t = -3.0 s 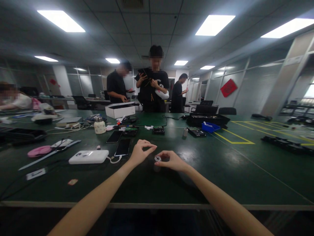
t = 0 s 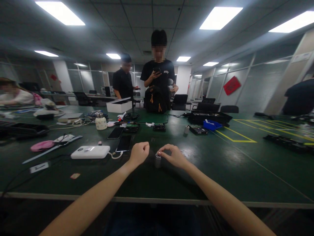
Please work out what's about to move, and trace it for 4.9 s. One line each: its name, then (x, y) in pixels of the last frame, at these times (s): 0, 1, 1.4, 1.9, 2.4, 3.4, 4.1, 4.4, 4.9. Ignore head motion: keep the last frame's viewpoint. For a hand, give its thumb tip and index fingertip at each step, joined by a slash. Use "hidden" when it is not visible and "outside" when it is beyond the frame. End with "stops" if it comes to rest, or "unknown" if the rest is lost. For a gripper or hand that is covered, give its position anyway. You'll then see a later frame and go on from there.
left hand: (146, 145)/(145, 153) (160, 155)/(159, 154) (152, 147)/(151, 147) (157, 148)/(158, 147) (160, 154)/(160, 153) (146, 144)/(146, 152) (145, 145)/(144, 153) (147, 146)/(147, 154) (160, 153)/(159, 152)
right hand: (159, 152)/(158, 153) (158, 164)/(158, 157) (158, 164)/(158, 157) (158, 164)/(161, 158) (158, 164)/(159, 158) (165, 145)/(163, 144) (158, 154)/(156, 152) (156, 155)/(156, 154) (157, 164)/(154, 153)

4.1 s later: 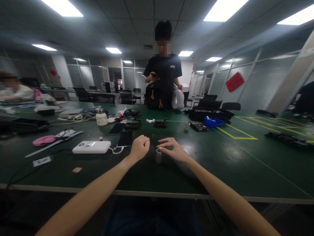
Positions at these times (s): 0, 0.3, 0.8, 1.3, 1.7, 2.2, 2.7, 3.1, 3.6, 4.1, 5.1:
left hand: (147, 141)/(146, 148) (149, 142)/(148, 149) (161, 149)/(160, 148) (160, 151)/(162, 150) (152, 137)/(151, 136) (157, 142)/(157, 141) (160, 150)/(162, 150) (149, 140)/(155, 144) (146, 138)/(149, 144) (140, 136)/(140, 135) (133, 136)/(124, 130)
right hand: (159, 149)/(157, 147) (158, 151)/(157, 149) (159, 159)/(155, 149) (158, 159)/(156, 152) (158, 160)/(156, 151) (158, 159)/(157, 152) (158, 157)/(156, 151) (159, 148)/(159, 149) (168, 143)/(170, 144) (159, 148)/(158, 148) (161, 146)/(159, 148)

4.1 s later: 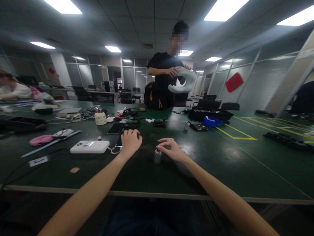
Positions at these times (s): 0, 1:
left hand: (139, 136)/(139, 135) (132, 136)/(122, 130)

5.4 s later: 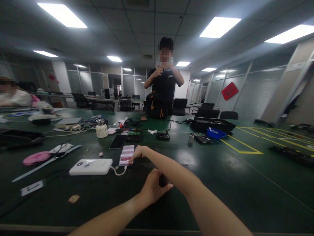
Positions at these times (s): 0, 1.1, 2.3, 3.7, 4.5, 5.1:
left hand: (170, 185)/(168, 175) (167, 164)/(167, 163) (171, 173)/(171, 172) (170, 185)/(168, 171) (168, 173)/(167, 171) (158, 164)/(157, 164)

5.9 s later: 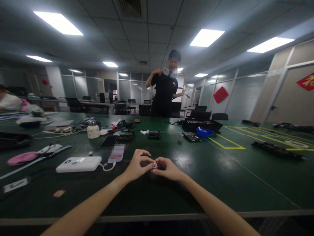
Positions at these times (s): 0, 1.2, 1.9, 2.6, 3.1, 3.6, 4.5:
left hand: (154, 165)/(155, 163) (144, 156)/(146, 156) (152, 163)/(153, 160) (145, 159)/(144, 158) (153, 164)/(153, 162) (143, 154)/(147, 154) (142, 158)/(145, 164)
right hand: (152, 172)/(152, 166) (156, 158)/(155, 159) (152, 168)/(151, 161) (152, 174)/(151, 167) (152, 174)/(152, 168) (152, 163)/(152, 164) (156, 160)/(153, 160)

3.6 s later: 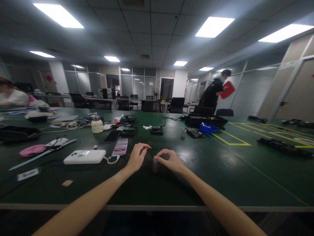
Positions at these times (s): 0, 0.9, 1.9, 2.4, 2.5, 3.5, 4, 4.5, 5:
left hand: (146, 148)/(151, 149) (146, 152)/(148, 158) (156, 156)/(157, 154) (156, 154)/(157, 153) (154, 151)/(154, 150) (158, 157)/(159, 157) (160, 156)/(159, 156) (150, 148)/(150, 138) (149, 149)/(154, 141)
right hand: (156, 157)/(156, 158) (159, 154)/(156, 154) (156, 160)/(154, 159) (155, 165)/(154, 161) (155, 165)/(154, 160) (157, 158)/(155, 160) (158, 155)/(156, 158) (156, 157)/(156, 159) (157, 153)/(157, 157)

